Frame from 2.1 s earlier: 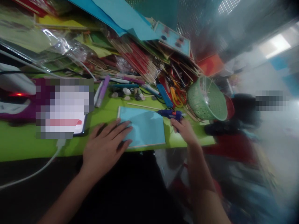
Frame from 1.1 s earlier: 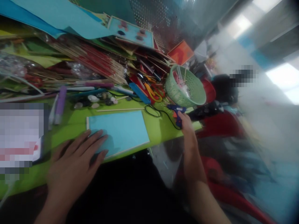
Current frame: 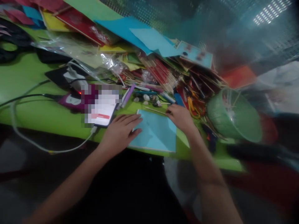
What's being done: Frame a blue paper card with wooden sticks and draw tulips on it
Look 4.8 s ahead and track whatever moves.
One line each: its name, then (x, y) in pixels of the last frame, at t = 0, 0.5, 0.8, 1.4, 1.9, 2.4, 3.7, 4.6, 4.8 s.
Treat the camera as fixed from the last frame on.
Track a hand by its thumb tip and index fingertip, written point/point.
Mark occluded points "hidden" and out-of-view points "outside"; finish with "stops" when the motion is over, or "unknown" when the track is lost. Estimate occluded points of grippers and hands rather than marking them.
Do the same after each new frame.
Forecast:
left hand: (141, 128)/(143, 120) (140, 127)/(143, 119) (141, 127)/(143, 120) (141, 126)/(143, 120) (140, 124)/(145, 114) (142, 124)/(144, 114) (142, 124)/(146, 114) (137, 118)/(141, 111) (138, 119)/(141, 111)
right hand: (167, 113)/(166, 114) (168, 113)/(167, 114) (165, 115)/(165, 117) (164, 115)/(164, 118) (164, 115)/(163, 117) (163, 115)/(163, 117) (176, 126)/(171, 120) (176, 124)/(172, 117) (170, 124)/(166, 117)

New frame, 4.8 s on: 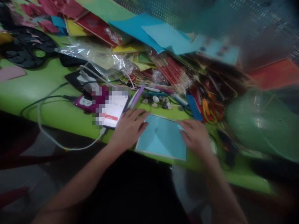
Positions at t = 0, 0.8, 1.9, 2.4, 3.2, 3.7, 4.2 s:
left hand: (147, 122)/(150, 113) (149, 123)/(150, 113) (145, 126)/(146, 126) (145, 126)/(147, 125) (149, 126)/(151, 115) stops
right hand: (181, 129)/(177, 121) (168, 127)/(165, 119) (151, 122)/(149, 114) (151, 123)/(148, 114) (184, 130)/(180, 122) (186, 132)/(183, 123) (189, 137)/(186, 129)

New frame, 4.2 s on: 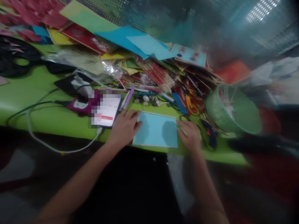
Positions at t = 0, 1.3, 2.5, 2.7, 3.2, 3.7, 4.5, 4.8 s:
long plain wooden stick: (158, 114) (155, 115) (142, 121) (142, 120) (141, 123) stops
left hand: (140, 121)/(141, 112) (138, 123)/(138, 115) (143, 125)/(145, 118) (143, 124)/(144, 120) (144, 125)/(144, 119) (140, 124)/(145, 118) (140, 123)/(144, 116) (140, 121)/(144, 114)
right hand: (178, 128)/(175, 121) (174, 143)/(171, 136) (164, 115)/(157, 112) (155, 113)/(147, 109) (153, 114)/(144, 109) (153, 115)/(144, 109) (164, 108)/(158, 104) (171, 102)/(166, 98)

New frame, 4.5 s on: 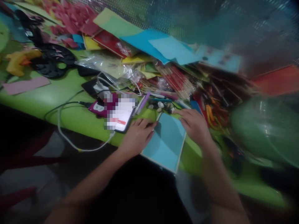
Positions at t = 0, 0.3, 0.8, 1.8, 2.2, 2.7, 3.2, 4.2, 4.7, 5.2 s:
short wooden stick piece: (180, 111) (182, 112) (188, 104) (181, 113) (179, 113) (178, 112) (178, 112) hidden hidden hidden
left hand: (152, 131)/(157, 124) (152, 129)/(157, 122) (152, 128)/(157, 121) (151, 130)/(158, 122) (151, 129)/(157, 121) (146, 143)/(154, 138) (145, 150)/(154, 141) (155, 140)/(161, 131) (153, 140)/(158, 129) (152, 138)/(157, 128)
right hand: (180, 117)/(173, 112) (190, 112)/(183, 107) (196, 110)/(189, 105) (188, 115)/(182, 110) (183, 118)/(177, 114) (165, 128)/(157, 120) (163, 130)/(154, 122) (186, 112)/(180, 105) (191, 98)/(189, 98) (200, 104)/(203, 106)

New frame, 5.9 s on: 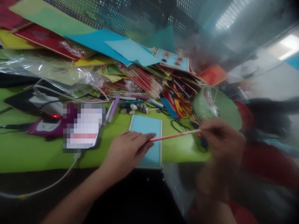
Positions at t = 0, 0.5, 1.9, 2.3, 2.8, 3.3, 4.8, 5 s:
red-dyed wooden stick: (177, 135) (168, 126) hidden hidden hidden hidden hidden hidden
plain wooden stick: hidden hidden (141, 93) (153, 108) (156, 121) (152, 121) (154, 122) (154, 121)
left hand: (152, 141)/(154, 136) (149, 138)/(149, 144) (71, 211)/(82, 196) (120, 162)/(129, 148) (132, 142)/(134, 132) (134, 134)/(135, 124) (135, 133)/(139, 122) (134, 133)/(139, 122)
right hand: (199, 126)/(202, 127) (159, 127)/(162, 129) (152, 94)/(150, 94) (168, 111)/(166, 111) (170, 123)/(167, 123) (158, 123)/(156, 120) (164, 119)/(161, 120) (163, 121)/(162, 123)

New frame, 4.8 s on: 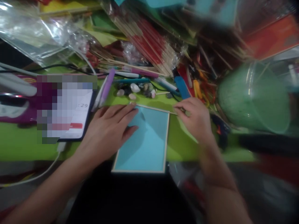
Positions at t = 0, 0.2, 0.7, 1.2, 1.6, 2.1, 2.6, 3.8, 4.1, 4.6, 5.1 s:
plain wooden stick: (161, 111) (162, 110) (161, 110) (164, 112) (162, 106) (156, 100) (152, 91) (161, 90) (153, 83) (154, 89) (157, 92)
orange-handled cutting pliers: (194, 84) (194, 84) (194, 84) (194, 84) (194, 84) (196, 83) (195, 81) (182, 85) (190, 88) (171, 95) (171, 95)
left hand: (134, 124)/(140, 110) (133, 124)/(141, 110) (133, 124)/(139, 110) (166, 112)/(164, 113) (167, 109)/(165, 111) (162, 101)/(160, 105) (156, 92)/(155, 96) (166, 90)/(164, 96) (159, 83)/(159, 89) (159, 89)/(155, 98) (157, 93)/(158, 100)
right hand: (175, 108)/(171, 109) (174, 111)/(172, 113) (171, 111)/(170, 112) (176, 113)/(174, 114) (175, 109)/(173, 111) (201, 87)/(198, 84) (194, 84)/(199, 74) (176, 94)/(171, 83) (184, 96)/(178, 79) (160, 105)/(161, 90) (162, 104)/(162, 94)

